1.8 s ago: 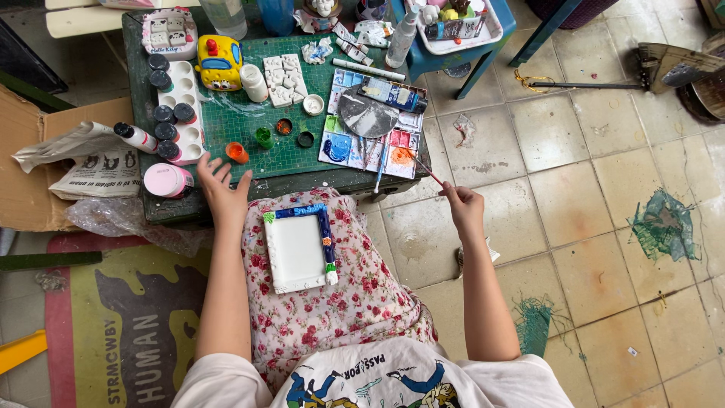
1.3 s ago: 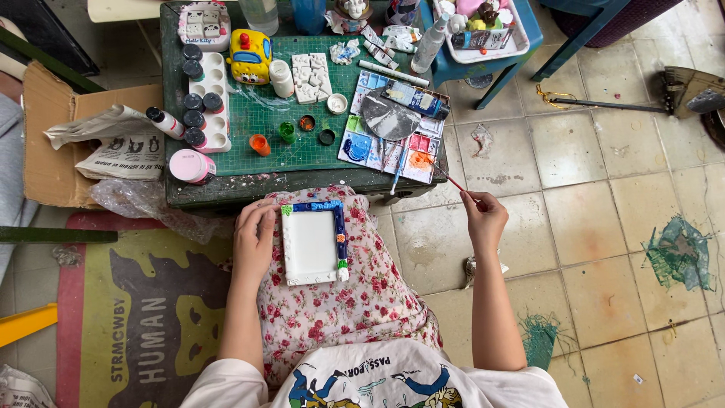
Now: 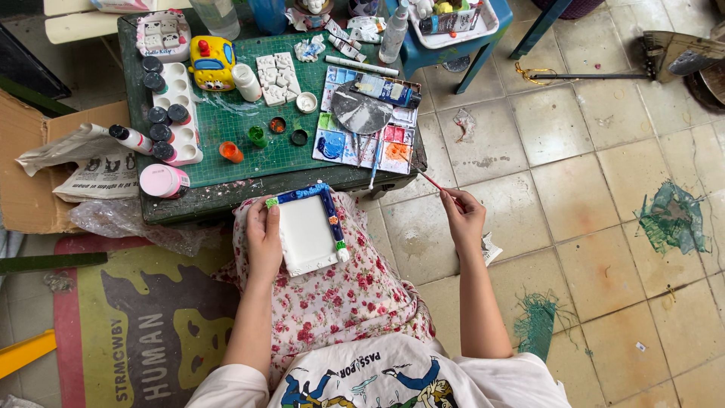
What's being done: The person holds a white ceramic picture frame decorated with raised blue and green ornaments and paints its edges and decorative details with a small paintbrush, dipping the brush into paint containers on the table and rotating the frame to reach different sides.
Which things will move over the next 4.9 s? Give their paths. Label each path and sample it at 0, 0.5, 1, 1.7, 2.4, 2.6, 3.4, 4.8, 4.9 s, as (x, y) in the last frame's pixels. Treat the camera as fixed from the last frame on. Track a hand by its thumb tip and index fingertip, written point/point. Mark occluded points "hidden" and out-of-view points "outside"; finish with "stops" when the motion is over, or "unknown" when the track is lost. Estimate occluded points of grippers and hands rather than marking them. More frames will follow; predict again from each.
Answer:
white and blue ceramic picture frame: (307, 230) (308, 230) (310, 229) (310, 228) (312, 226) (317, 227) (323, 186) (258, 61) (246, 61)
red-handled small paintbrush: (435, 184) (425, 180) (420, 184) (429, 178) (432, 177) (440, 177) (400, 138) (396, 99) (389, 103)
left hand: (274, 207)/(272, 196) (275, 208)/(273, 198) (276, 207)/(274, 196) (278, 207)/(275, 196) (300, 229)/(278, 194) (306, 234)/(283, 198) (319, 237)/(302, 188) (274, 116)/(247, 80) (273, 118)/(249, 85)
right hand: (444, 194)/(444, 193) (437, 189)/(438, 187) (434, 192)/(427, 206) (444, 190)/(451, 191) (448, 192)/(446, 192) (461, 194)/(459, 195) (413, 191)/(394, 174) (409, 98)/(402, 93) (402, 103)/(397, 99)

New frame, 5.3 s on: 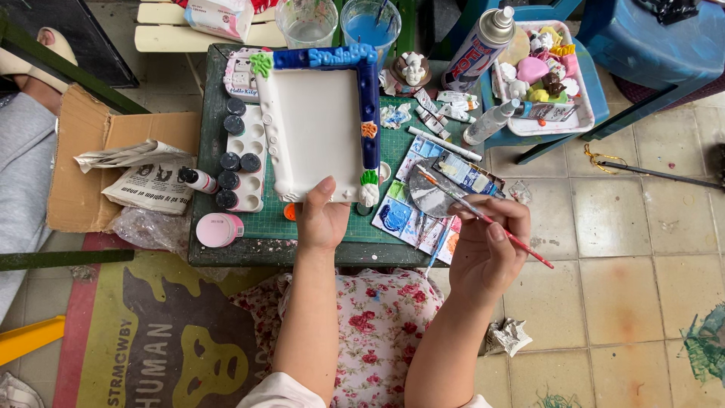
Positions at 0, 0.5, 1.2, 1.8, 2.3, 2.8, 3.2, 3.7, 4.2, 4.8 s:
white and blue ceramic picture frame: (318, 126) (336, 141) (332, 142) (332, 141) (330, 141) (330, 142) (333, 144) (334, 146) stops
red-handled small paintbrush: (484, 216) (486, 273) (463, 269) (461, 267) (458, 266) (458, 265) (459, 265) (460, 266) stops
left hand: (328, 184)/(320, 144) (343, 203)/(332, 163) (339, 203)/(325, 164) (339, 202)/(326, 163) (337, 200)/(323, 162) (338, 200)/(322, 162) (341, 202)/(327, 164) stops
right hand: (493, 229)/(492, 212) (469, 263)/(472, 257) (442, 255)/(446, 254) (443, 252)/(446, 251) (438, 254)/(442, 253) (439, 252)/(441, 251) (440, 250)/(443, 250) (443, 252)/(444, 250) (441, 256)/(444, 254) (446, 251)/(446, 251)

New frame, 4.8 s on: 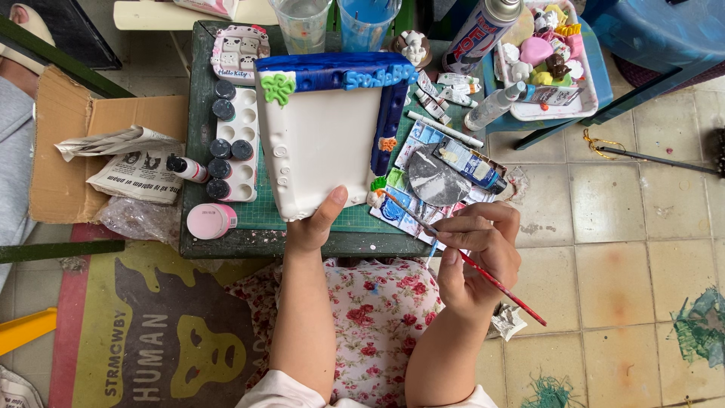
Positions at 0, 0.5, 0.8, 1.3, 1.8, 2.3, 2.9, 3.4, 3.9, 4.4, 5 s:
white and blue ceramic picture frame: (332, 133) (332, 132) (332, 131) (330, 132) (328, 132) (329, 131) (327, 127) (327, 125) (327, 124) (328, 121) (335, 102)
red-handled small paintbrush: (463, 257) (463, 256) (465, 256) (463, 255) (465, 254) (461, 254) (480, 245) (469, 234) (470, 238) (489, 211) (580, 232)
left hand: (340, 193)/(325, 154) (341, 191)/(326, 154) (340, 191)/(327, 154) (339, 192)/(323, 152) (338, 192)/(321, 152) (338, 191)/(322, 151) (338, 187)/(317, 144) (336, 184)/(317, 143) (338, 184)/(319, 143) (334, 182)/(315, 138) (340, 161)/(337, 125)
right hand: (444, 240)/(445, 240) (444, 239)/(445, 239) (449, 239)/(451, 240) (443, 238)/(445, 238) (446, 239)/(447, 238) (443, 240)/(446, 240) (477, 235)/(477, 234) (462, 220)/(463, 217) (460, 223)/(460, 220) (503, 210)/(485, 204) (567, 218)/(568, 214)

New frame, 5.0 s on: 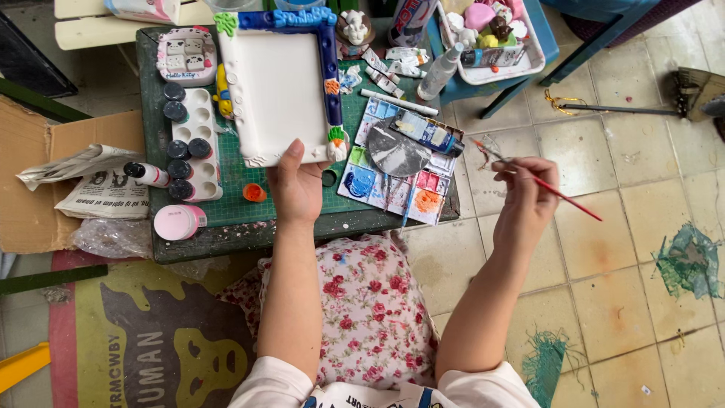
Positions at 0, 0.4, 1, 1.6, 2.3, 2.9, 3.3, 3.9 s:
white and blue ceramic picture frame: (282, 88) (289, 79) (279, 84) (280, 49) (278, 71) (281, 75) stops
red-handled small paintbrush: (535, 179) (468, 215) (465, 212) (560, 145) (414, 172) (408, 182) (399, 184) (399, 188)
left hand: (296, 144)/(290, 112) (299, 140)/(302, 107) (290, 148)/(285, 113) (269, 95)/(276, 68) (259, 122)/(267, 96) (261, 133)/(258, 98) (262, 134)/(258, 102) (263, 137)/(254, 105)
right hand: (521, 168)/(521, 165) (453, 210)/(458, 210) (451, 207)/(454, 207) (556, 146)/(556, 144) (391, 162)/(403, 158) (376, 171)/(391, 171) (363, 172)/(377, 173) (365, 173)/(378, 174)

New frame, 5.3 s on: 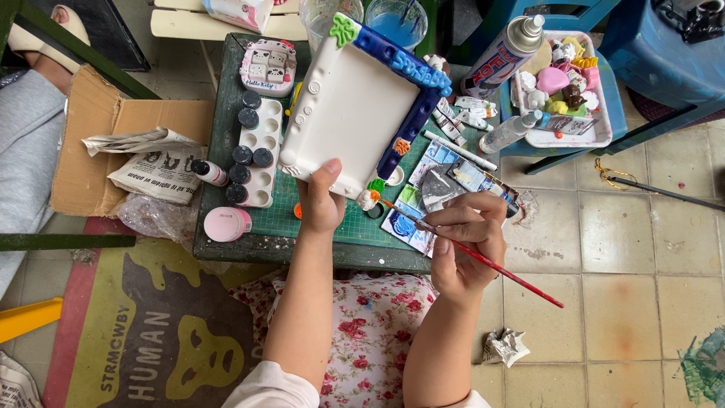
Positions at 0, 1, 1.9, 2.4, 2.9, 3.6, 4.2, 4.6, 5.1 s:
red-handled small paintbrush: (469, 253) (470, 252) (480, 254) (458, 248) (456, 245) (454, 243) (453, 242) (462, 239) (459, 242)
left hand: (332, 167)/(327, 132) (332, 169)/(322, 132) (325, 162)/(323, 128) (331, 146)/(341, 121) (329, 145)/(339, 123) (326, 144)/(335, 122) (324, 145)/(334, 124) (324, 149)/(329, 123) (326, 149)/(328, 121)
right hand: (437, 229)/(448, 231) (437, 226)/(448, 231) (455, 236)/(467, 237) (429, 223)/(440, 226) (427, 220)/(439, 228) (426, 221)/(438, 226) (421, 220)/(431, 226) (437, 222)/(449, 222) (428, 221)/(440, 225)

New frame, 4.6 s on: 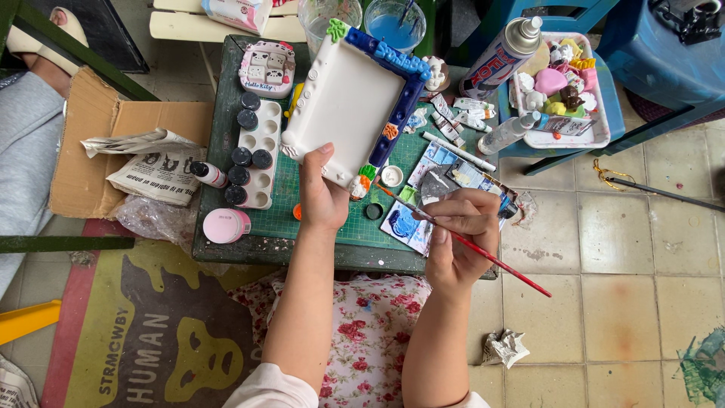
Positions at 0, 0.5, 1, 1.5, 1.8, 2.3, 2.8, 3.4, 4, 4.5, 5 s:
red-handled small paintbrush: (461, 239) (458, 242) (464, 242) (466, 241) (454, 244) (440, 245) (437, 244) (438, 240) stops
left hand: (323, 149)/(328, 123) (325, 149)/(327, 121) (325, 150)/(326, 121) (321, 145)/(338, 125) (327, 140)/(349, 126) (324, 141)/(344, 125) stops
right hand: (436, 222)/(448, 222) (428, 221)/(440, 225) (435, 222)/(449, 225) (447, 226)/(459, 227) (428, 225)/(441, 228) (409, 225)/(420, 227) (406, 224)/(417, 226) (407, 216)/(418, 220) (420, 221)/(429, 218) (414, 214)/(425, 215) (413, 213)/(422, 215)

